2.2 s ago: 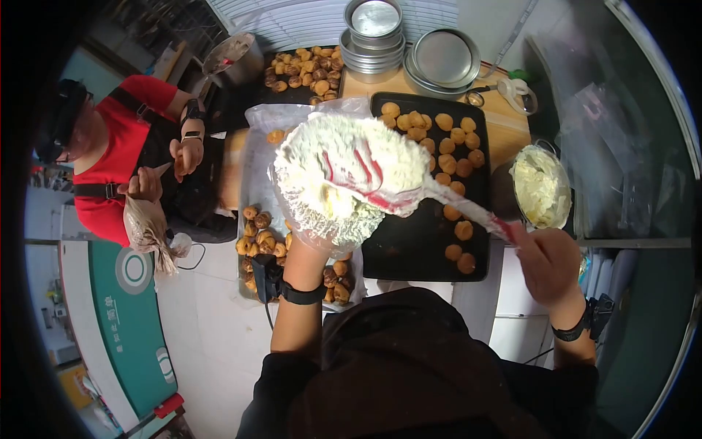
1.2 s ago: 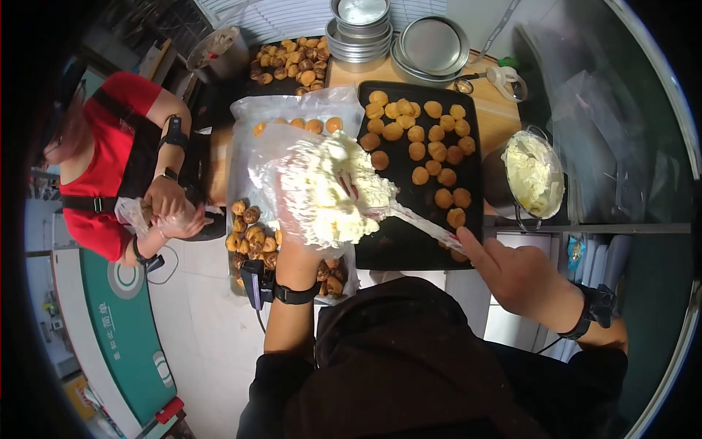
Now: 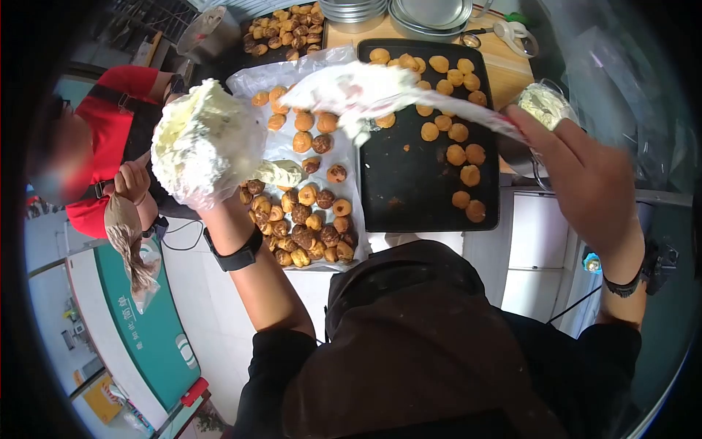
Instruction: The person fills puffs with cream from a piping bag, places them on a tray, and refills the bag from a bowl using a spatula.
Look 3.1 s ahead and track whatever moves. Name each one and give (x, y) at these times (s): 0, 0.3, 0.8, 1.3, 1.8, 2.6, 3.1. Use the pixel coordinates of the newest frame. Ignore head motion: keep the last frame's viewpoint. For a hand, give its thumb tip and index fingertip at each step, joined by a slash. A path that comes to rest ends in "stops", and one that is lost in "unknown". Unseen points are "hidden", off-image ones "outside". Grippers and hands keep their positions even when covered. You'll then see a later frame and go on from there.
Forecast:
clear piping bag of cream: (211, 148) (201, 154) (203, 158) (196, 175) (197, 202) (279, 149) (351, 149)
red spatula: (422, 97) (519, 89) (567, 142) (551, 142) (553, 139) (573, 151) (463, 141)
left hand: (179, 146)/(178, 116) (160, 157)/(167, 125) (157, 165)/(170, 133) (146, 199)/(162, 142) (145, 229)/(146, 180) (241, 149)/(256, 117) (316, 126)/(352, 103)
right hand: (550, 155)/(517, 115) (583, 164)/(578, 132) (594, 179)/(593, 166) (563, 156)/(565, 159) (560, 144)/(568, 145) (586, 172)/(579, 184) (543, 202)/(539, 165)

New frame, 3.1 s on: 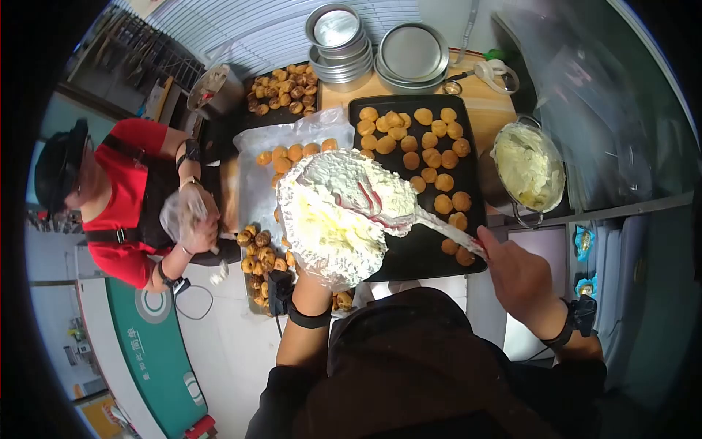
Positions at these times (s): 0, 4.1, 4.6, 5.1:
clear piping bag of cream: (332, 225) hidden hidden (218, 377)
red spatula: (419, 216) hidden hidden (558, 210)
right hand: (496, 260)/(487, 230) (249, 297)/(243, 296) (233, 271)/(230, 263) unknown

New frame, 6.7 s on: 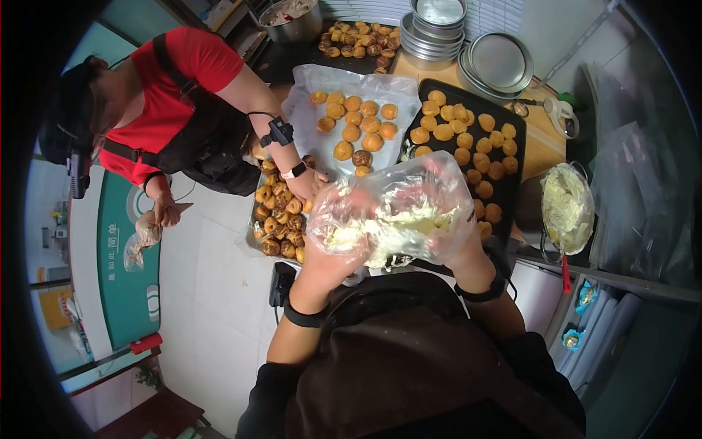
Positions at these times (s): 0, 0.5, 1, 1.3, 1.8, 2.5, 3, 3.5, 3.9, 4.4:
clear piping bag of cream: (391, 219) (403, 213) (452, 195) (510, 232) (560, 276) (576, 269) (574, 259) (571, 257) (569, 259) (570, 264)
left hand: (369, 230)/(353, 210) (366, 227)/(401, 198) (410, 230)/(433, 239) (497, 196)/(521, 210) (569, 244)/(575, 258) (580, 236)/(589, 257) (577, 235)/(586, 255) (569, 233)/(578, 255) stops
right hand: (428, 217)/(432, 176) (380, 236)/(400, 175) (475, 194)/(469, 177) (498, 243)/(524, 223) (532, 308)/(544, 309) (561, 299)/(556, 305) (577, 278)/(560, 287) (584, 281)/(565, 288) (577, 274)/(565, 290) (583, 303)/(564, 302)

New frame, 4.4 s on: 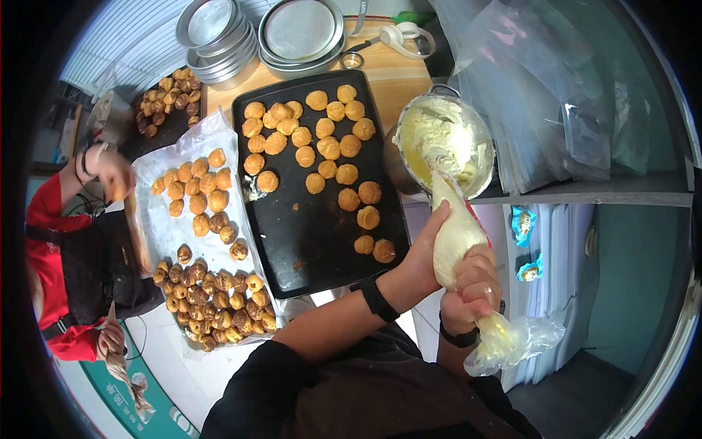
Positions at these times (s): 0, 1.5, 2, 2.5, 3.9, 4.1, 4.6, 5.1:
clear piping bag of cream: (458, 244) (470, 290) (437, 324) (303, 370) (234, 397) (234, 412) (295, 436) outside
golden puff: (268, 181) hidden (315, 266) (248, 331) (239, 355) (238, 357) (245, 362) (236, 360)
left hand: (442, 199)/(475, 220) (279, 187)/(265, 172) (297, 278)/(304, 239) (244, 361)/(229, 321) (222, 381)/(218, 344) (222, 383)/(216, 347) (228, 390)/(222, 348) (220, 392)/(218, 345)
right hand: (487, 307)/(469, 294) (440, 299)/(467, 256) (419, 378)/(378, 334) (306, 423)/(267, 355) (216, 393)/(205, 363) (227, 420)/(238, 399) outside/(289, 424) outside

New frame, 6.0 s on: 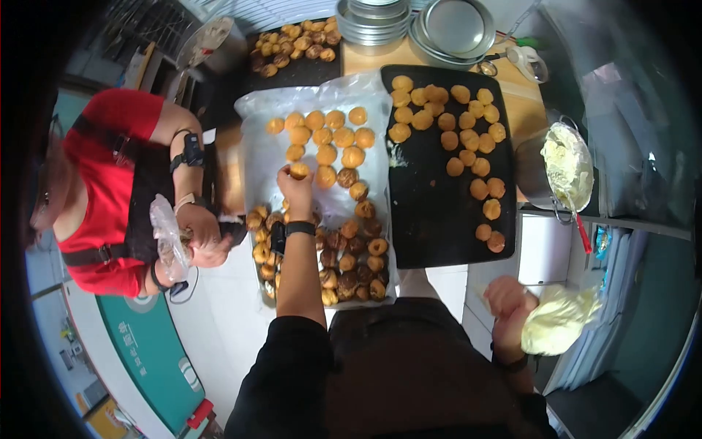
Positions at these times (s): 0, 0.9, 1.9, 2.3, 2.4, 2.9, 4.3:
clear piping bag of cream: (548, 320) (584, 267) (580, 335) (566, 332) (565, 334) (515, 309) (498, 259)
golden puff: (399, 133) (455, 197) (384, 280) (411, 297) (408, 296) (402, 273) (273, 144)
left hand: (315, 171)/(291, 167) (455, 189)/(458, 168) (365, 315)/(372, 268) (395, 332)/(401, 285) (393, 331)/(401, 285) (380, 299)/(388, 259) (454, 259)/(483, 256)
right hand: (526, 309)/(508, 313) (562, 273)/(536, 272) (609, 347)/(548, 365) (575, 351)/(514, 348) (571, 351)/(512, 343) (532, 325)/(481, 329) (558, 238)/(532, 252)

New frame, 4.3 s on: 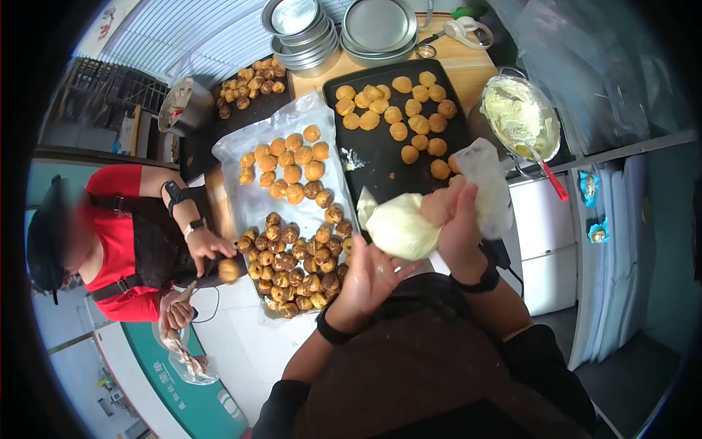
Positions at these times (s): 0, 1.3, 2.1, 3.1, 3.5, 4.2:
clear piping bag of cream: (408, 225) (441, 217) (544, 221) (448, 240) (425, 260) (438, 210)
golden puff: (409, 155) (409, 155) (413, 150) (330, 259) (347, 279) (351, 276)
left hand: (363, 235)/(404, 227) (389, 188)/(415, 190) (420, 152)/(412, 143) (334, 279)/(311, 245) (346, 304)/(326, 259) (358, 298)/(332, 260)
right hand: (468, 186)/(448, 210) (429, 254)/(467, 173) (516, 238)/(528, 203) (437, 320)/(387, 225) (454, 329)/(413, 177) (442, 222)/(413, 264)

